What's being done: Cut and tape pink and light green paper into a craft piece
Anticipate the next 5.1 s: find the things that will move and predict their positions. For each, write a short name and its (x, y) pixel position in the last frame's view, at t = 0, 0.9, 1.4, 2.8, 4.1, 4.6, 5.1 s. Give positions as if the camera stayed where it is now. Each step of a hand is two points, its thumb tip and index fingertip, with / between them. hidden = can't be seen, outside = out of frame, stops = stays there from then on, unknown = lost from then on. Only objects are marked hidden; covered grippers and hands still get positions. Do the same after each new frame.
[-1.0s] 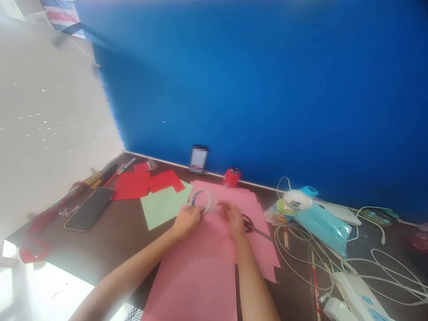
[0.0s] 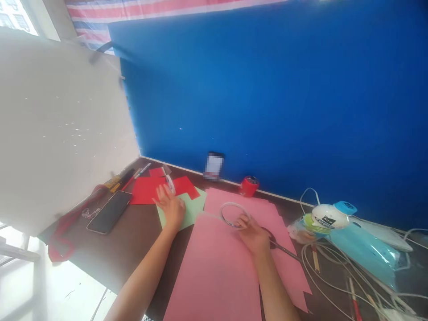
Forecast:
larger white tape roll: (234, 215) (220, 213) (196, 215) (204, 219) (225, 226) (212, 210) (212, 209)
smaller white tape roll: (169, 181) (167, 170) stops
left hand: (182, 198)/(172, 185) (211, 213)/(211, 210) (203, 205)/(200, 200) (207, 209)/(209, 210) (218, 236)/(218, 209) (217, 226)/(206, 209) (217, 225)/(208, 210)
right hand: (249, 217)/(244, 217) (235, 219)/(235, 214) (235, 219)/(234, 214) (235, 239)/(220, 222) (235, 220)/(230, 219) (225, 222)/(224, 213) (224, 220)/(222, 214)

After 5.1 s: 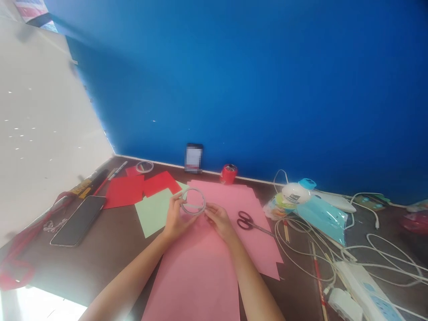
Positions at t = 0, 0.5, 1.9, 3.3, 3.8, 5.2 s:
larger white tape roll: (193, 202) (194, 203) (192, 204) (177, 200) (182, 204) (186, 203)
left hand: (197, 216)/(188, 203) (197, 216)/(188, 204) (195, 215)/(192, 214) (168, 191)/(172, 200) (174, 193)/(178, 203) (193, 211)/(191, 210)

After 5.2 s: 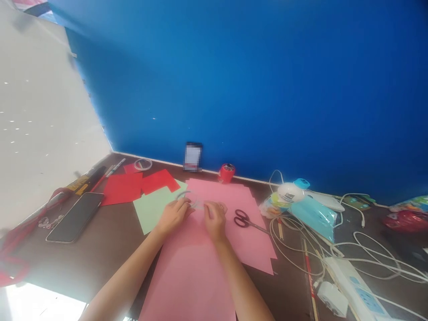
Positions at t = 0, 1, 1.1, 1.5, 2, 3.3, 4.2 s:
larger white tape roll: (185, 201) (174, 188) (173, 188) (173, 189) (184, 191) (154, 185) (156, 193)
left hand: (191, 208)/(189, 208) (176, 203)/(181, 203) (174, 203)/(181, 201) (174, 202)/(182, 199) (185, 208)/(192, 204) (162, 195)/(167, 190) (186, 208)/(183, 207)
right hand: (207, 205)/(204, 205) (208, 207)/(205, 210) (208, 207)/(205, 211) (208, 207)/(209, 198) (199, 208)/(196, 205) (213, 205)/(209, 204) (213, 203)/(214, 201)

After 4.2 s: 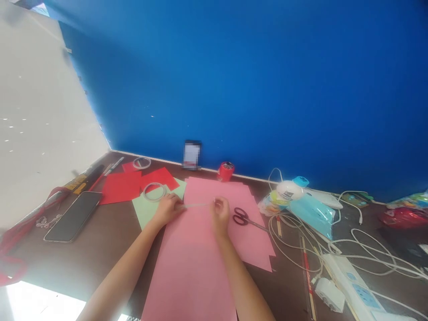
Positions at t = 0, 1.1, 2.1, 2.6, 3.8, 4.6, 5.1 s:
light green paper strip: (199, 205) (196, 207) (196, 222) (197, 221) (195, 225) (201, 225) (201, 226)
white tape strip with backing: (199, 204) (202, 209) (210, 225) (201, 223) stops
left hand: (185, 207)/(182, 205) (189, 203)/(190, 204) (190, 204)/(192, 205) (193, 206)/(197, 209) stops
right hand: (212, 201)/(213, 199) (210, 204)/(212, 200) (210, 207)/(213, 207) (200, 208)/(202, 207) (197, 207)/(201, 208) stops

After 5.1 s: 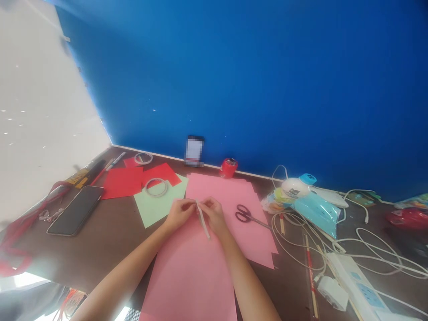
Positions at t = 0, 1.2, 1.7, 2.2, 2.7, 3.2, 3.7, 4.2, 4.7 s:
light green paper strip: (203, 222) (193, 201) (192, 198) stops
white tape strip with backing: (204, 221) (193, 201) (192, 198) stops
left hand: (196, 205)/(201, 208) (186, 193)/(190, 199) (181, 189)/(185, 189) (180, 187)/(184, 189) (181, 188)/(186, 190) (179, 186)/(184, 187) stops

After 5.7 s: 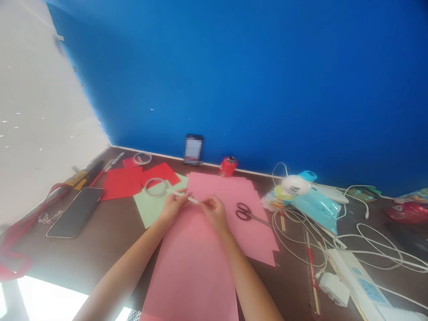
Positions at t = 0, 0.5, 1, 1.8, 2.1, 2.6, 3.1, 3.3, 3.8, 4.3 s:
light green paper strip: (184, 196) (194, 203) (196, 195) (197, 200) (200, 198) (200, 194) (200, 193) (200, 193) (201, 197) (201, 197)
white tape strip with backing: (184, 196) (194, 203) (196, 195) (197, 200) (200, 198) (200, 194) (200, 193) (200, 193) (213, 195) (245, 195)
left hand: (188, 193)/(188, 190) (184, 189)/(188, 189) (180, 188)/(182, 188) (194, 200)/(194, 195) (194, 201)/(193, 195) (195, 205)/(195, 198) (194, 204)/(194, 197) (194, 204)/(194, 197) (187, 200)/(187, 193) (183, 197)/(184, 191)
right hand: (199, 202)/(204, 203) (201, 200)/(203, 198) (210, 196)/(213, 195) (199, 202)/(196, 203) (199, 203)/(195, 203) (199, 204)/(195, 205) (199, 204)/(194, 204) (199, 204)/(194, 204) (220, 195)/(219, 194) (249, 196)/(246, 192)

